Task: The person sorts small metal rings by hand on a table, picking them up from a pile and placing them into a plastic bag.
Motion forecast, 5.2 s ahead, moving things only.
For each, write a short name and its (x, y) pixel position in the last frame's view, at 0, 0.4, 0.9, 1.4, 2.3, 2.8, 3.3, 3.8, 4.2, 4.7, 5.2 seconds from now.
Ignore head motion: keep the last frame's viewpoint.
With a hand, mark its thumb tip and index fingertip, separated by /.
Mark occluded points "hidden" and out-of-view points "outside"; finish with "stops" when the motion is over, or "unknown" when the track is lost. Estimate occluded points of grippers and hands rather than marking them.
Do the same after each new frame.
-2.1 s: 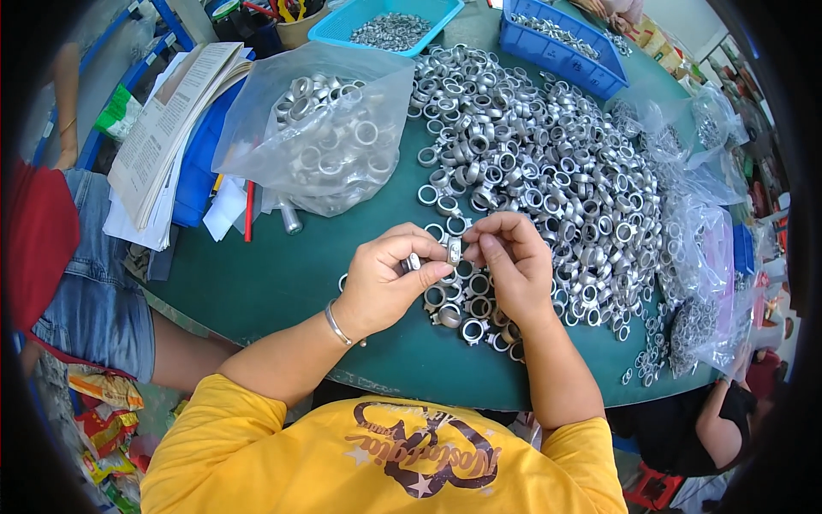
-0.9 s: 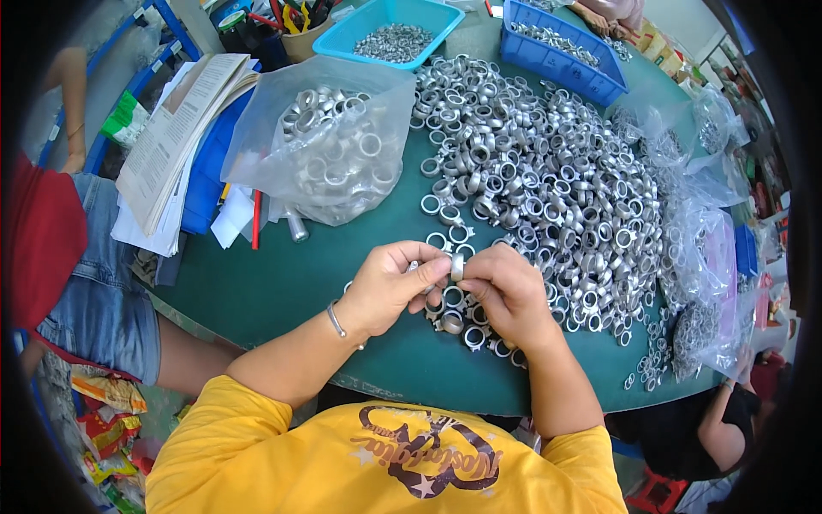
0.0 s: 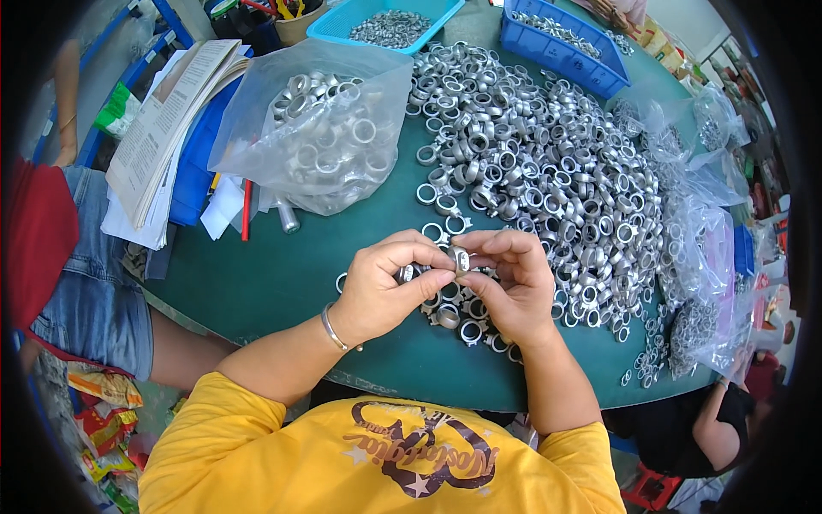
silver metal ring: (406, 272) (426, 289) hidden hidden hidden hidden hidden hidden hidden hidden hidden
silver metal ring: (459, 261) (432, 263) hidden hidden hidden hidden hidden hidden hidden hidden hidden
silver metal ring: (447, 316) (446, 311) (445, 304) (454, 274) (422, 271) (405, 270) (390, 259) (373, 247) (365, 237) (386, 246) (407, 275)
silver metal ring: hidden hidden hidden hidden hidden (451, 275) (449, 271) (453, 278) (477, 252) hidden hidden
left hand: (445, 278)/(448, 266) (426, 235)/(447, 245) (321, 79)/(315, 68) (446, 289)/(447, 280) (420, 246)/(424, 246) (438, 270)/(437, 265) (442, 292)/(441, 280) (407, 246)/(399, 228) (398, 232)/(389, 216) (423, 244)/(420, 235) (446, 288)/(446, 274)
right hand: (463, 278)/(485, 243) (461, 286)/(470, 265) (450, 314)/(452, 301) (458, 290)/(462, 284) (459, 284)/(458, 272) (460, 275)/(460, 266) (455, 283)/(456, 251) (455, 295)/(470, 253) (499, 257)/(476, 226) (465, 278)/(466, 270) (471, 275)/(468, 267)

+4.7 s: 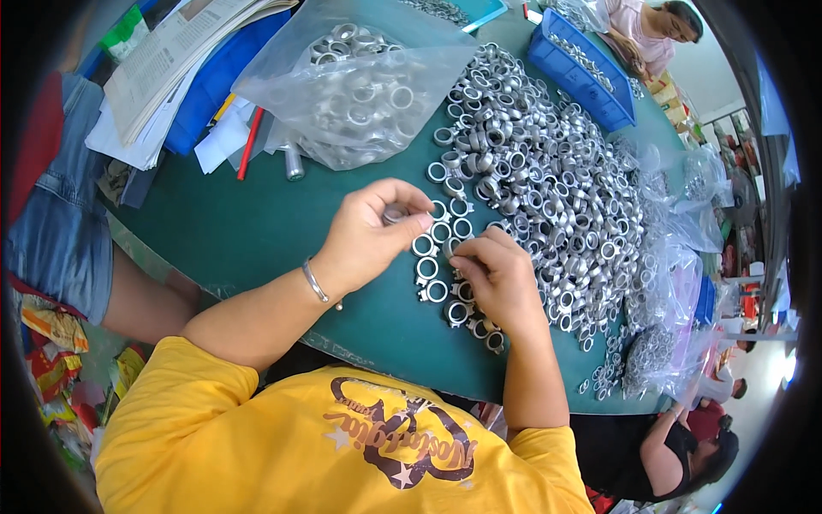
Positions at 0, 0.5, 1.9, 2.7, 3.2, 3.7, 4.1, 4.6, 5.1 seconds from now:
silver metal ring: (394, 213) (411, 246) (399, 225) (406, 244) (404, 235) (414, 276) hidden hidden hidden
silver metal ring: hidden hidden (461, 229) (450, 244) (472, 247) hidden hidden hidden hidden
silver metal ring: hidden hidden hidden hidden hidden hidden (456, 206) (462, 231) (456, 240)
left hand: (432, 219)/(429, 209) (446, 265)/(448, 252) (433, 231)/(428, 221) (438, 261)/(439, 250) (438, 254)/(435, 235) (426, 221)/(458, 246) (378, 10)/(372, 15) (435, 178)/(429, 167) (439, 236)/(446, 230)
right hand: (459, 261)/(462, 254) (470, 258)/(472, 249) (466, 240)/(471, 235) (440, 271)/(458, 228) (469, 266)/(464, 228) (444, 274)/(451, 250) (469, 226)/(465, 213) (463, 249)/(472, 240) (458, 256)/(487, 240)

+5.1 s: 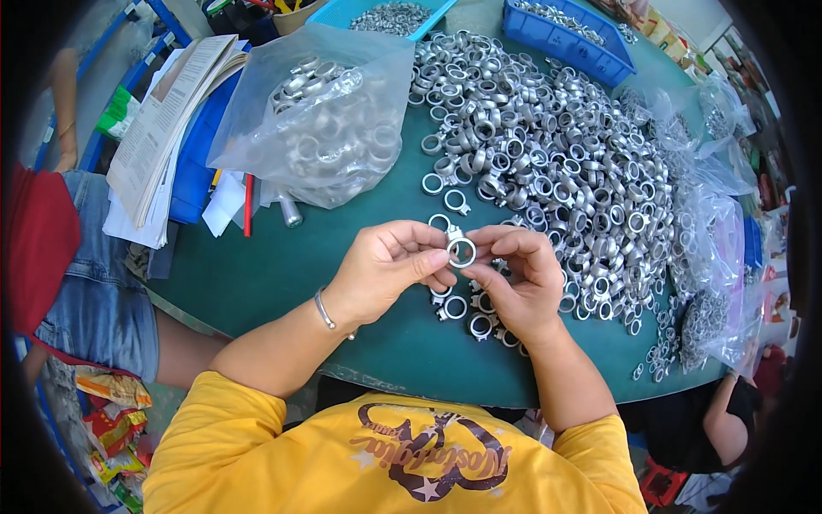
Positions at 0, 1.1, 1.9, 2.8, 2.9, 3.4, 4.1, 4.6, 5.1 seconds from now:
silver metal ring: (461, 252) (463, 257) (689, 218) hidden hidden hidden hidden hidden hidden
silver metal ring: hidden hidden hidden (477, 212) (460, 243) (455, 259) (456, 265) (417, 256) hidden
left hand: (440, 252)/(450, 243) (449, 272)/(451, 254) (407, 221)/(409, 218) (430, 244)/(429, 226) (440, 265)/(441, 246) (444, 284)/(445, 273) (445, 283)/(444, 273) (409, 224)/(409, 213) (444, 274)/(446, 256)
right hand: (467, 268)/(493, 246) (469, 263)/(469, 243) (693, 229)/(697, 216) (488, 214)/(489, 205) (472, 241)/(470, 224) (459, 282)/(465, 240) (464, 276)/(457, 242) (467, 247)/(474, 237) (464, 267)/(469, 250)

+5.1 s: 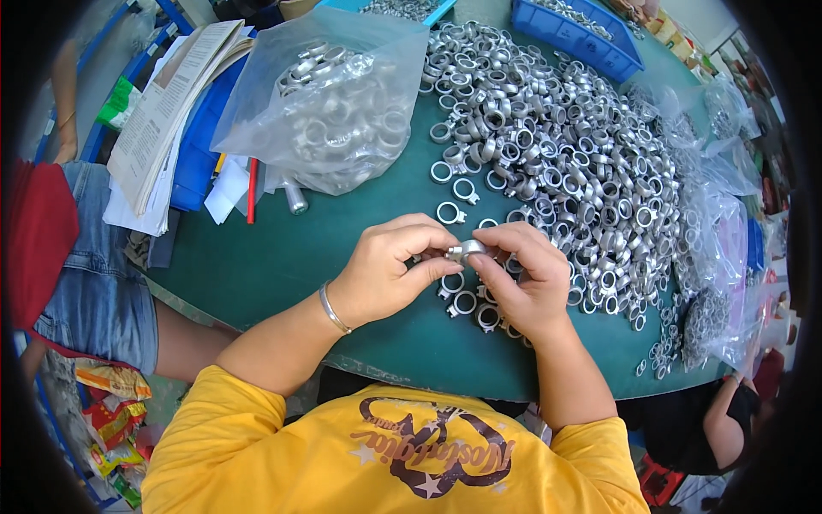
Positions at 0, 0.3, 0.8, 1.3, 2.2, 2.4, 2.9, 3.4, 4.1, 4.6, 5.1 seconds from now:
handful of silver metal rings: hidden hidden hidden hidden hidden hidden hidden hidden (379, 229) (392, 206) hidden
left hand: (453, 264)/(455, 245) (449, 260)/(459, 239) (449, 261)/(448, 244) (460, 274)/(459, 229) (466, 289)/(476, 263) (443, 303)/(455, 282) (441, 279)/(448, 265) (415, 280)/(422, 262) (395, 205)/(396, 205) (401, 162)/(420, 162) (464, 250)/(469, 238)
right hand: (474, 258)/(480, 240) (466, 273)/(479, 252) (464, 270)/(468, 250) (486, 265)/(477, 250) (491, 303)/(497, 270) (495, 299)/(497, 269) (501, 305)/(505, 277) (489, 301)/(494, 278) (491, 305)/(495, 281) (491, 309)/(497, 284) (509, 191)/(521, 185)

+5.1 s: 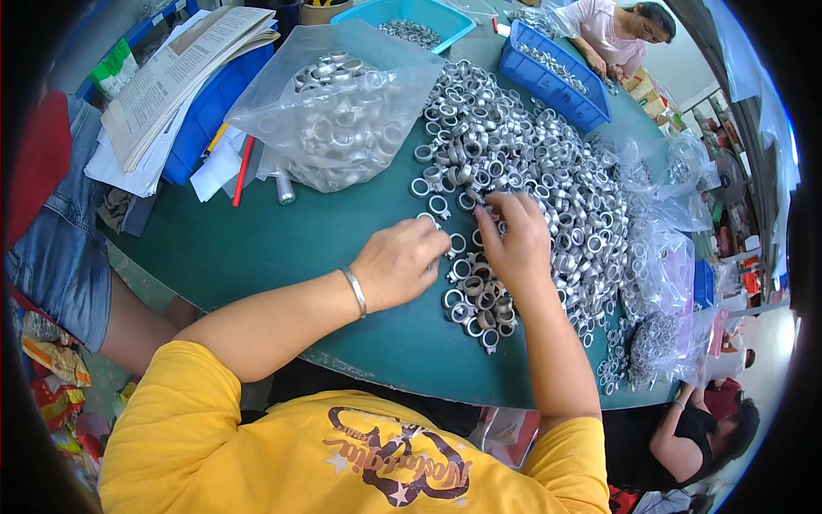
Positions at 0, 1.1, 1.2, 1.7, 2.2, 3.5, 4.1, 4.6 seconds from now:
silver metal ring: hidden (462, 255) (460, 257) (469, 266) hidden (419, 268) (420, 277) hidden
left hand: (432, 260)/(439, 249) (451, 270)/(449, 257) (450, 272)/(449, 260) (448, 275)/(449, 265) (450, 266)/(459, 261) (450, 278)/(453, 273) (451, 288)/(453, 282) (449, 290)/(450, 281)
right hand: (478, 212)/(489, 207) (465, 268)/(468, 256) (474, 264)/(475, 255) (477, 275)/(478, 251) (453, 290)/(470, 266) (486, 262)/(484, 249) (469, 271)/(461, 259) (461, 279)/(458, 261)

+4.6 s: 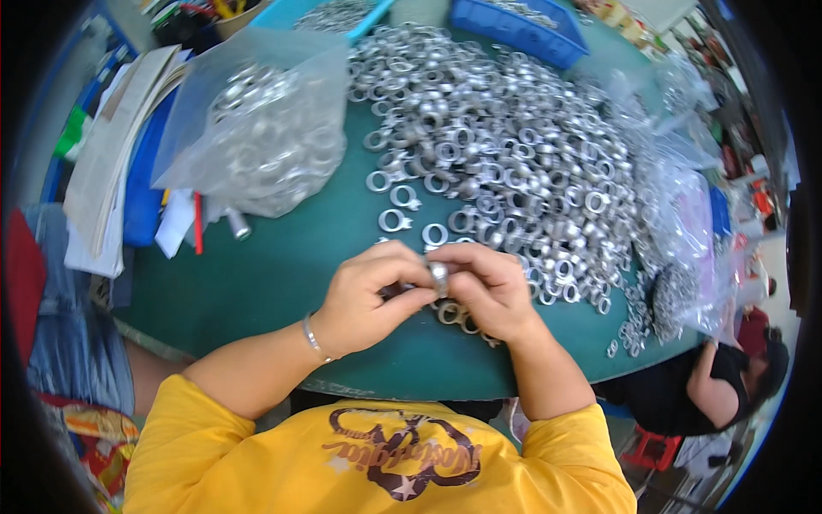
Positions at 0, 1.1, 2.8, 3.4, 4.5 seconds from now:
silver metal ring: hidden hidden (415, 260) (420, 254) (370, 272)
left hand: (429, 292)/(428, 283) (267, 100)/(259, 91) (405, 282)/(406, 268) (385, 249)/(403, 249) (404, 279)/(406, 268)
right hand: (440, 278)/(432, 258) (535, 237)/(538, 230) (429, 254)/(418, 235) (428, 272)/(430, 236) (422, 267)/(421, 256)

